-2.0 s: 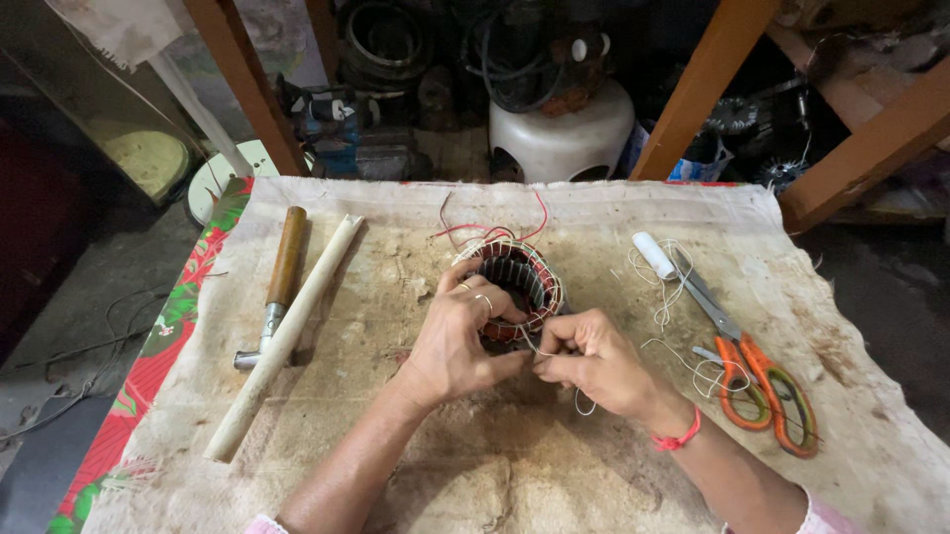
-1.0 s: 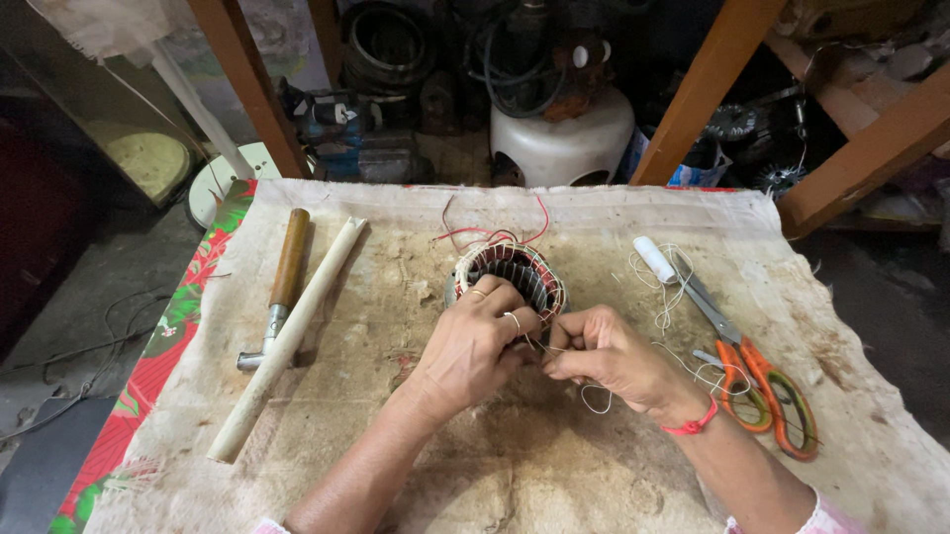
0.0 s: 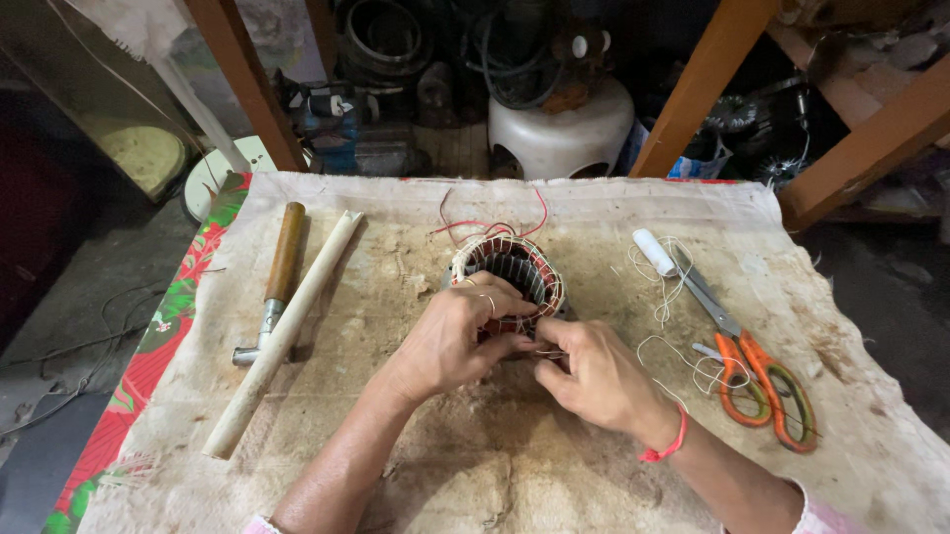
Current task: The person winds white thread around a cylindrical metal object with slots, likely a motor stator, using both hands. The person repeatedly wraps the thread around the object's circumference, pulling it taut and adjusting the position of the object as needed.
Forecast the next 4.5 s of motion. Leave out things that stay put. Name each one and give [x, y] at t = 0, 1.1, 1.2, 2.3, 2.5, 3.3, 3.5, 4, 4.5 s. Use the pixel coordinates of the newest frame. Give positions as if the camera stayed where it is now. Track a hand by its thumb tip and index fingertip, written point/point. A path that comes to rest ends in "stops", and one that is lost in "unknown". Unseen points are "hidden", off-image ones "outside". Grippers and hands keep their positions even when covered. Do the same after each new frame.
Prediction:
white binding thread: [552, 355] [543, 353] [544, 354] [591, 385] [568, 392] [582, 388] [585, 389] [563, 393] [559, 388]
left hand: [524, 343]/[532, 303] [508, 347]/[513, 318] [506, 342]/[513, 318] [513, 336]/[516, 335] stops
right hand: [543, 363]/[539, 348] [526, 368]/[550, 366] [527, 368]/[549, 365] [490, 462]/[504, 422] [473, 532]/[495, 510] [707, 397]/[721, 390] [710, 396]/[723, 392] [646, 371]/[637, 370] [624, 373]/[614, 360]

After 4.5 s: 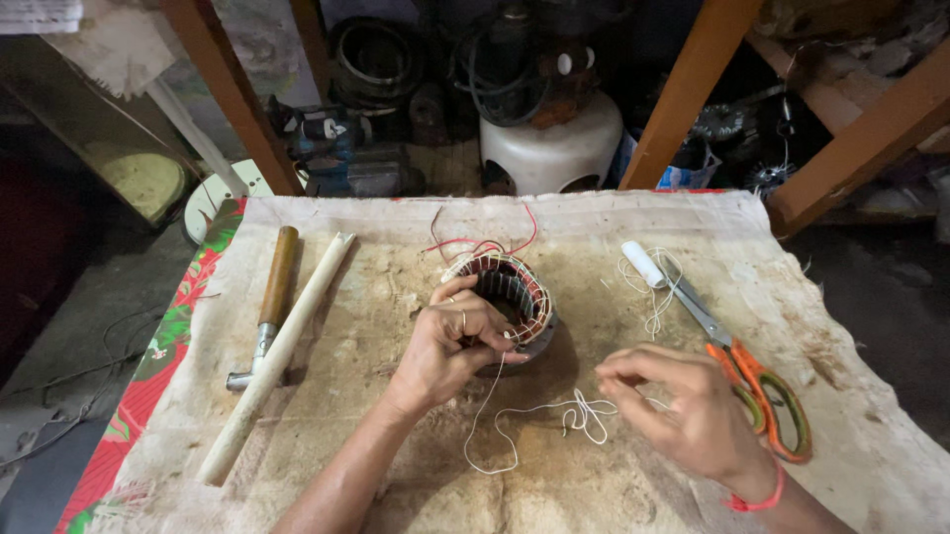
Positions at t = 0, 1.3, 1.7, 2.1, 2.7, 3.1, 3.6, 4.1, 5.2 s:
white binding thread: [549, 406] [566, 408] [564, 400] [541, 404] [504, 414] [547, 410] stops
copper wire needle: hidden [560, 352] [555, 371] [555, 372] [533, 364] hidden hidden hidden [507, 317]
right hand: [613, 390]/[603, 377] [622, 377]/[629, 376] [625, 402]/[637, 396] [599, 404]/[607, 393] [539, 380]/[555, 373] [515, 369]/[502, 296] [515, 360]/[515, 342] [512, 351]/[526, 329] [513, 317]/[508, 307]

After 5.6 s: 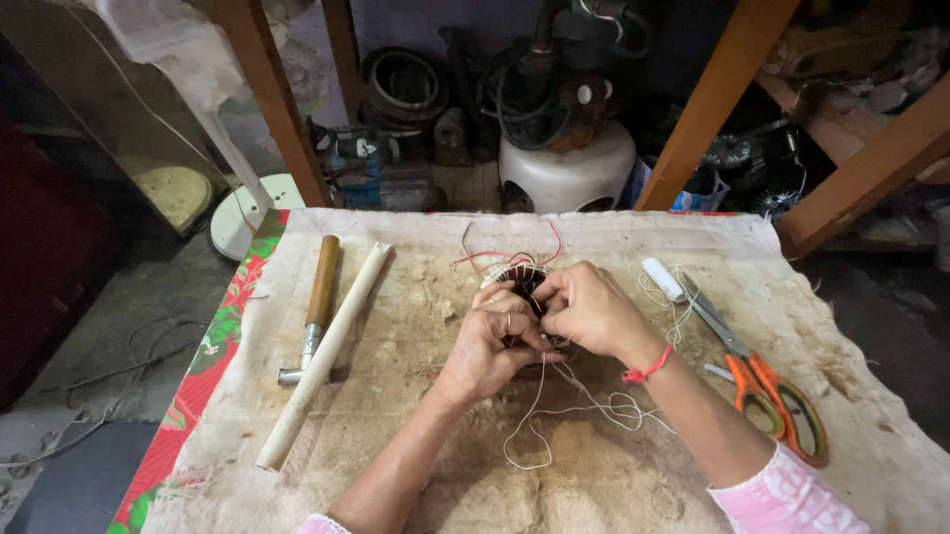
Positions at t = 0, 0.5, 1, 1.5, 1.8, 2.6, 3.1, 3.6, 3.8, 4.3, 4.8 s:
white binding thread: [579, 408] [590, 407] [552, 412] [534, 414] [557, 397] [632, 347] [652, 373] [624, 379] [624, 379] [637, 356] [639, 366]
right hand: [550, 323]/[540, 307] [604, 246]/[605, 242] [601, 389]/[585, 372] [569, 408]/[562, 397] [571, 433]/[553, 391] [789, 331]/[707, 335] [789, 278]/[767, 277] [672, 351]/[674, 311] [648, 388]/[645, 367] [727, 363]/[718, 370] [681, 393]/[685, 380]

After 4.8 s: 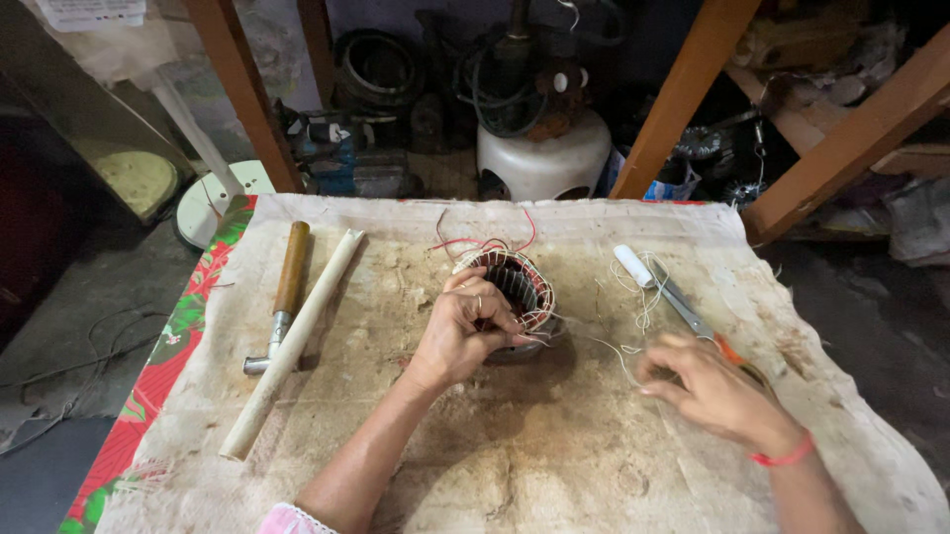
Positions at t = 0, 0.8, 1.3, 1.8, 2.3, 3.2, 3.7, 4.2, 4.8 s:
white binding thread: [606, 346] [588, 348] [556, 355] [558, 335] [598, 334] [594, 371] [532, 314] [519, 323] [535, 326]
right hand: [649, 372]/[653, 360] [682, 411]/[684, 410] [585, 370]/[590, 322] [596, 345]/[592, 358] [680, 323]/[654, 332] [611, 313]/[625, 289] [553, 311]/[551, 335] [536, 285]/[533, 321] [531, 334]/[535, 356]

